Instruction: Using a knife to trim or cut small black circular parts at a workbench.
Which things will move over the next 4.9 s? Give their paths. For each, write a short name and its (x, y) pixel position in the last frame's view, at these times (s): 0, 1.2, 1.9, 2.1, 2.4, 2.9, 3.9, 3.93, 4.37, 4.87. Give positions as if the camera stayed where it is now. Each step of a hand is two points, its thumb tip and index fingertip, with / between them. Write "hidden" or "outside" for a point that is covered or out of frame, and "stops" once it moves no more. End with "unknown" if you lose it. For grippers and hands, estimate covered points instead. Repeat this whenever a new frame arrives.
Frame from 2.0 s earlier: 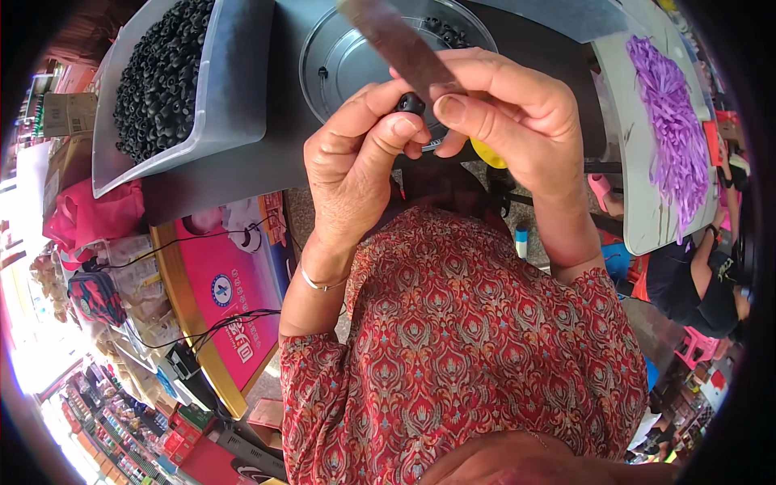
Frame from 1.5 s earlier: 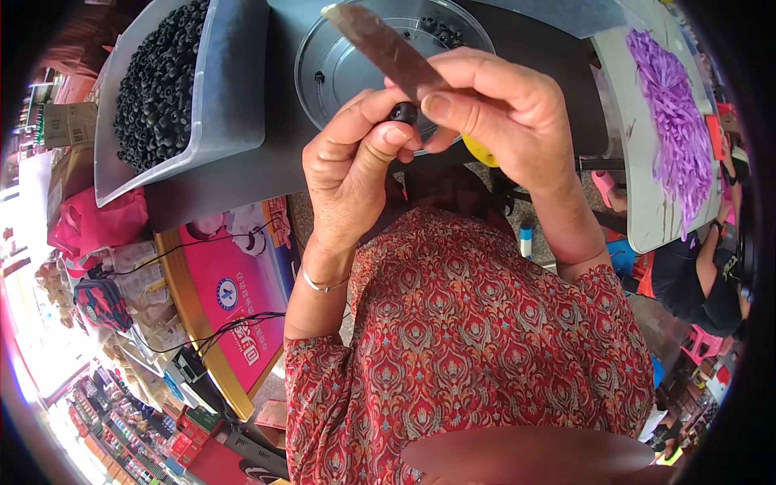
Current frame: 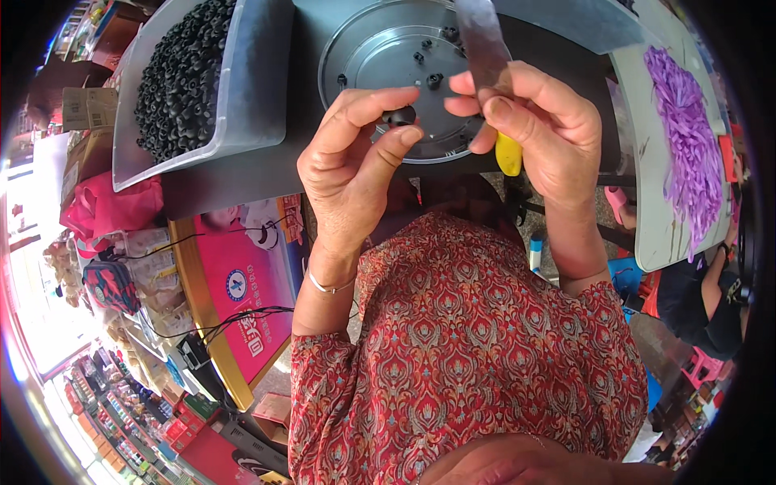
knife with yellow handle: (495, 82) (600, 87) (591, 123) (587, 119) (590, 122) (582, 122) (517, 50) (515, 51) outside (433, 14)
small black round part: (434, 81) (434, 81) (434, 81) hidden hidden hidden (432, 68) (433, 67) (386, 21) (387, 37)
left hand: (417, 133)/(406, 93) (333, 67)/(320, 25) (410, 51)/(407, 48) (409, 79)/(402, 71) (427, 83)/(415, 71) (432, 72)/(447, 51) (439, 84)/(444, 57) (439, 80)/(441, 53) (395, 30)/(395, 2) (393, 44)/(393, 16)
right hand: (496, 103)/(475, 78) (598, 91)/(587, 66) (598, 114)/(588, 95) (591, 115)/(580, 95) (594, 119)/(584, 99) (585, 116)/(576, 99) (525, 56)/(510, 33) (517, 56)/(502, 33) outside (445, 25)/outside

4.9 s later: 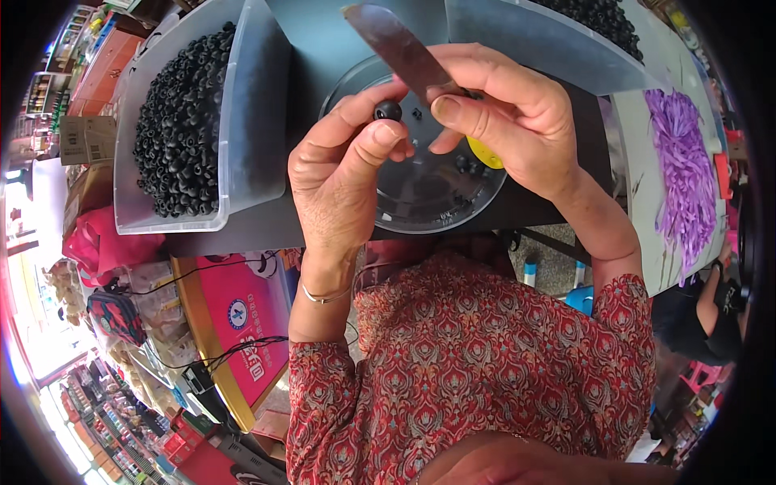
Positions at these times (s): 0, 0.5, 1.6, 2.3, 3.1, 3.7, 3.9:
knife with yellow handle: (436, 90) (435, 99) (435, 97) (442, 87) (412, 104) (423, 98) (439, 95)
small black round part: (388, 112) (401, 125) (411, 123) (412, 122) (403, 128) (408, 127) (413, 124)
left hand: (394, 124)/(395, 86) (415, 146)/(409, 104) (425, 136)/(422, 110) (425, 142)/(426, 99) (414, 145)/(413, 113) (418, 142)/(415, 113) (421, 140)/(420, 104)
right hand: (448, 103)/(418, 70) (442, 117)/(414, 84) (453, 114)/(425, 98) (453, 98)/(428, 84) (433, 110)/(408, 90) (443, 110)/(423, 96) (450, 108)/(428, 88)

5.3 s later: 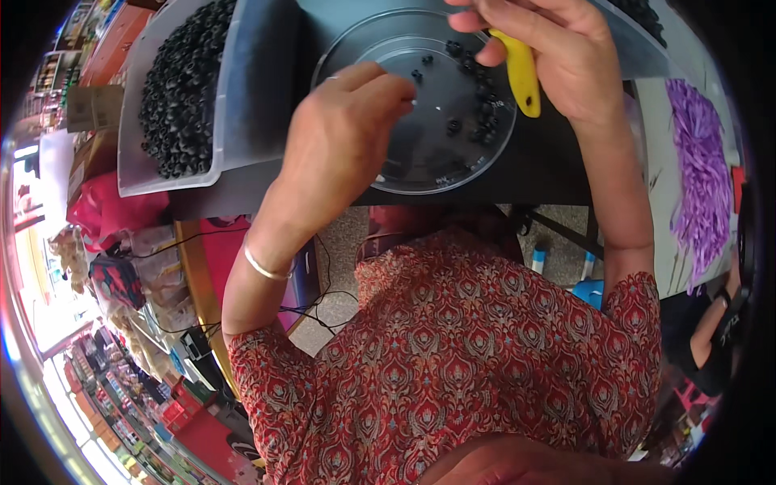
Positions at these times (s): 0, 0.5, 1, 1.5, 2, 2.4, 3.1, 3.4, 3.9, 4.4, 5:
knife with yellow handle: (491, 12) (496, 24) (480, 29) (455, 44) (437, 55) (433, 67) (427, 72) (435, 58) (441, 53) (472, 61) (481, 39)
small black round part: (453, 126) (436, 104) (406, 68) (414, 76) (417, 81) (417, 84) (416, 92) (425, 91) (433, 90) (453, 74) (460, 59)
left hand: (397, 107)/(402, 95) (454, 127)/(452, 114) (411, 85)/(414, 45) (423, 103)/(420, 53) (421, 105)/(411, 60) (425, 99)/(421, 55) (424, 101)/(428, 73) (422, 109)/(420, 69) (434, 107)/(437, 70) (456, 87)/(464, 53) (458, 73)/(471, 42)
right hand: (488, 1)/outside (483, 1)/outside (487, 33)/(456, 9) (472, 66)/(444, 29) (453, 75)/(425, 48) (448, 81)/(421, 55) (440, 84)/(413, 61) (448, 75)/(424, 54) (462, 70)/(442, 55) (473, 65)/(453, 44) (480, 44)/(459, 27)

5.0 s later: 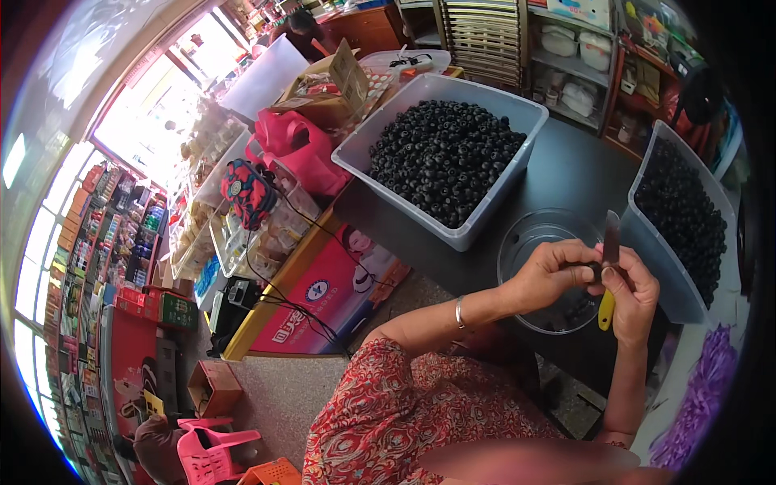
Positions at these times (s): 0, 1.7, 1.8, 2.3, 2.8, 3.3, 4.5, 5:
knife with yellow handle: (609, 267) (595, 265) (593, 265) (603, 266) (609, 265) (620, 260) (633, 257) (607, 261)
small black round part: (594, 272) (583, 269) (582, 270) (580, 269) hidden hidden (592, 248) (580, 248)
left hand: (589, 278)/(604, 266) (582, 276)/(592, 268) (581, 279)/(592, 270) (572, 277)/(589, 259) (469, 171)/(463, 155) (514, 197)/(522, 183) (594, 249)/(599, 245) (573, 251)/(589, 239)
right hand: (607, 269)/(604, 255) (596, 273)/(595, 254) (595, 274)/(593, 256) (601, 269)/(598, 254) (609, 266)/(604, 250) (622, 257)/(617, 237) (637, 266)/(637, 250) (607, 268)/(610, 240)

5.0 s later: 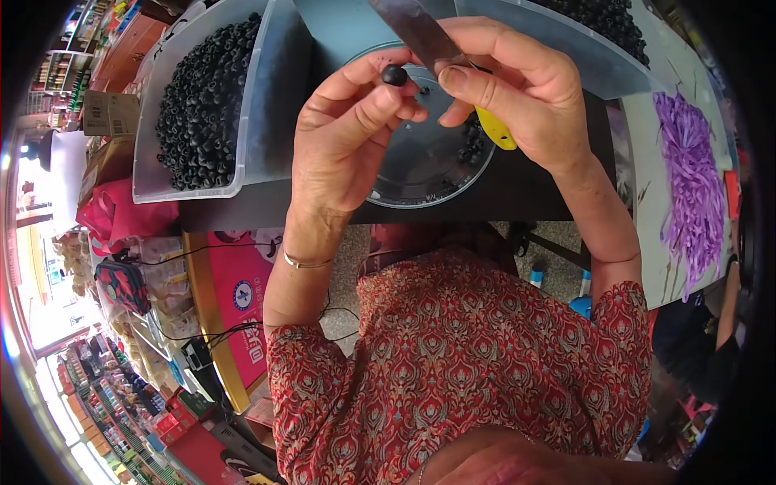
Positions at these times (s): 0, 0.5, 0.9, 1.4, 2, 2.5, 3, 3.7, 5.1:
knife with yellow handle: (449, 64) (384, 52) (386, 78) (398, 60) (402, 69) outside (404, 20) (402, 61) outside
small black round part: (394, 75) (363, 73) (380, 93) (391, 93) (397, 101) (331, 72) (335, 80) (388, 87) (333, 60)
left hand: (382, 86)/(402, 54) (368, 91)/(366, 56) (389, 101)/(389, 76) (398, 107)/(400, 76) (402, 113)/(405, 84) (333, 87)/(341, 49) (340, 94)/(345, 59) (398, 104)/(396, 70) (349, 77)/(347, 33)
right hand: (458, 74)/(432, 35) (404, 69)/(371, 38) (394, 78)/(361, 59) (404, 67)/(383, 57) (415, 78)/(389, 64) outside (424, 32)/(389, 4) (411, 68)/(384, 54) outside

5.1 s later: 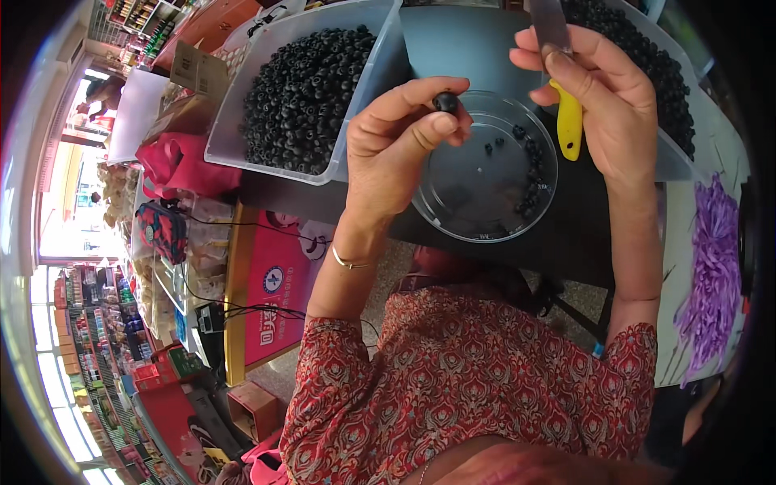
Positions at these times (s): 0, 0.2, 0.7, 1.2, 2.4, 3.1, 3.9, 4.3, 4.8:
knife with yellow handle: (558, 61) (551, 71) (502, 122) (529, 105) (533, 94) (573, 63) (582, 75) (613, 128) (611, 122)
small black round part: (445, 103) (442, 114) (479, 121) (505, 123) (499, 111) (300, 90) hidden hidden hidden
left hand: (455, 122)/(461, 84) (450, 131)/(456, 94) (479, 137)/(485, 112) (504, 134)/(511, 113) (499, 124)/(502, 118) (307, 96)/(302, 79) (371, 81)/(369, 58) (503, 145)/(502, 137) (530, 157)/(531, 139)
right hand: (564, 58)/(540, 26) (557, 70)/(532, 38) (517, 134)/(490, 103) (529, 109)/(507, 89) (534, 97)/(512, 70) (582, 76)/(554, 36) (569, 49)/(552, 24) (595, 46)/(575, 15) (589, 35)/(570, 6)

